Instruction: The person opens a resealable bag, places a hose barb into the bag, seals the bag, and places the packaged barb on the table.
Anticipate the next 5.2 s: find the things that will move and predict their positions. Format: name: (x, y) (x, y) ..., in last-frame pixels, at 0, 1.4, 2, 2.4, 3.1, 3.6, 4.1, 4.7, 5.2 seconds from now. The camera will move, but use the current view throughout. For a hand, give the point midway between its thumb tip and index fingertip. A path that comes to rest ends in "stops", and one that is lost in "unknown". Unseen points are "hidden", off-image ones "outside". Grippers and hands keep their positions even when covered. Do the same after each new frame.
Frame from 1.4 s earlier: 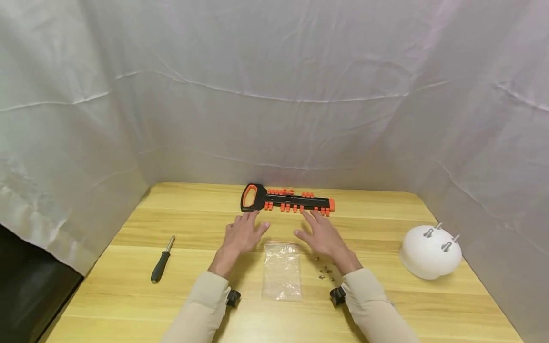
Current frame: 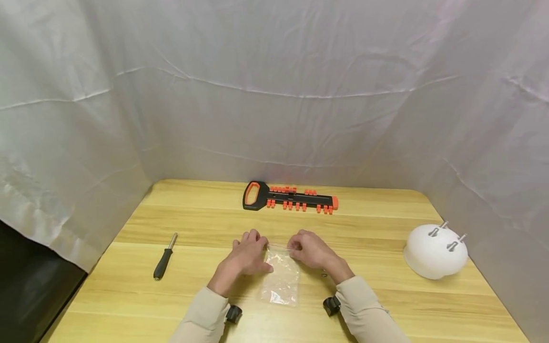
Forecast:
clear resealable plastic bag: (280, 276) (279, 258) (282, 258) (287, 261) (283, 259) (284, 260) (284, 255) (287, 255) (290, 254)
left hand: (272, 258) (268, 241) (275, 236) (293, 257) (295, 258) (294, 256) (286, 249) stops
right hand: (291, 252) (299, 247) (299, 243) (302, 240) (301, 242) (298, 251) (301, 250) (306, 249) (306, 250)

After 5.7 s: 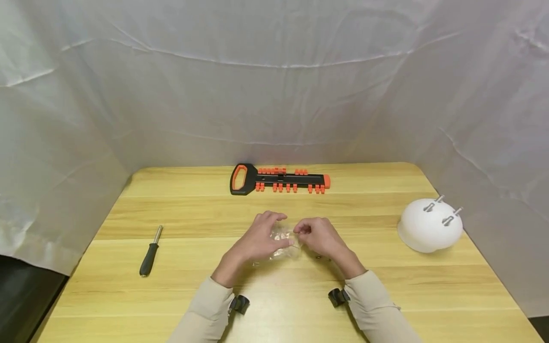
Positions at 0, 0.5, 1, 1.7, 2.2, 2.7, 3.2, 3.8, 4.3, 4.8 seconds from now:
small metal hose barb: hidden hidden hidden hidden (313, 240) (309, 240) (294, 240) (295, 241) (291, 245) (290, 245)
left hand: (291, 230) (294, 233) (295, 236) (291, 237) (290, 237) stops
right hand: (297, 236) (297, 236) (297, 238) (313, 230) (314, 241) (311, 239) (296, 239) (299, 240) (317, 236) (333, 237)

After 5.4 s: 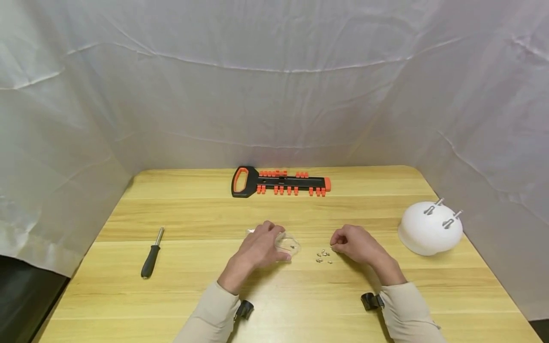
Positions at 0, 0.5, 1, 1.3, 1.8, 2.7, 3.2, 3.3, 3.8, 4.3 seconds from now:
small metal hose barb: (332, 246) (326, 242) (307, 241) (297, 243) (294, 244) hidden hidden hidden hidden hidden
small metal hose barb: hidden hidden hidden hidden hidden (323, 250) (322, 250) (323, 250) (315, 247) (300, 243)
right hand: (334, 247) (329, 240) (308, 239) (299, 243) (297, 244) (321, 245) (324, 252) (325, 252) (318, 246) (302, 243)

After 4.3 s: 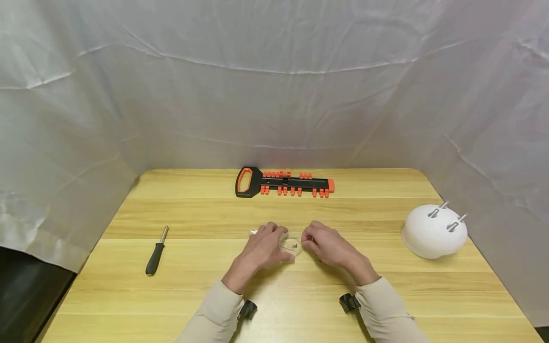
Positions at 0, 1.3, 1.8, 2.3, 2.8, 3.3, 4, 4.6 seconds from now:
small metal hose barb: hidden hidden (334, 255) (333, 254) (318, 240) (300, 242) (297, 245) hidden
right hand: (305, 244) (329, 247) (336, 255) (336, 254) (320, 241) (302, 242) (300, 245) (327, 244)

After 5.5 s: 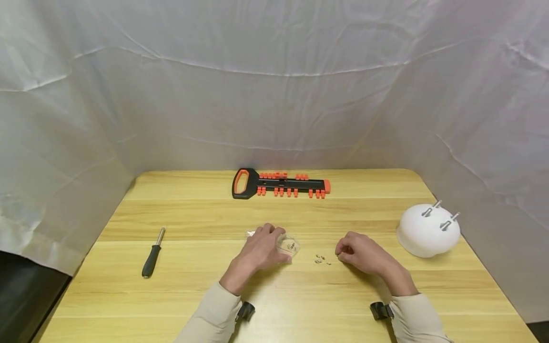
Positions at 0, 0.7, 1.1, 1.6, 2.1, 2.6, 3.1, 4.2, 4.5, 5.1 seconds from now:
small metal hose barb: (337, 255) (328, 251) (311, 248) (293, 246) hidden hidden hidden hidden hidden hidden
small metal hose barb: (329, 264) (329, 264) hidden hidden hidden hidden (328, 263) (330, 261) (322, 254) (300, 247)
right hand: (340, 255) (331, 250) (314, 247) (296, 246) (301, 247) (320, 252) (330, 263) (332, 260) (324, 255) (302, 247)

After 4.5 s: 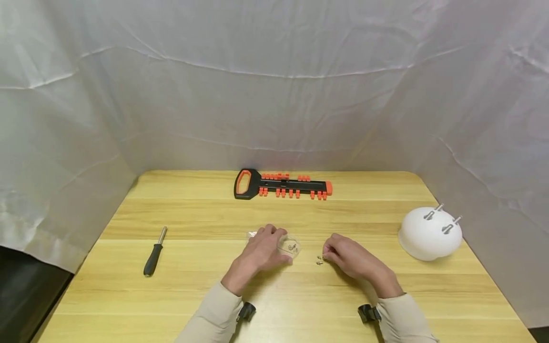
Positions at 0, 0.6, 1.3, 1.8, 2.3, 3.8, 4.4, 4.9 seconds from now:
small metal hose barb: (323, 255) (301, 248) (298, 247) hidden hidden hidden hidden hidden
small metal hose barb: hidden hidden hidden hidden (324, 256) (305, 247) (291, 248) hidden
right hand: (326, 256) (303, 248) (301, 247) (316, 247) (325, 254) (308, 247) (294, 248) (308, 245)

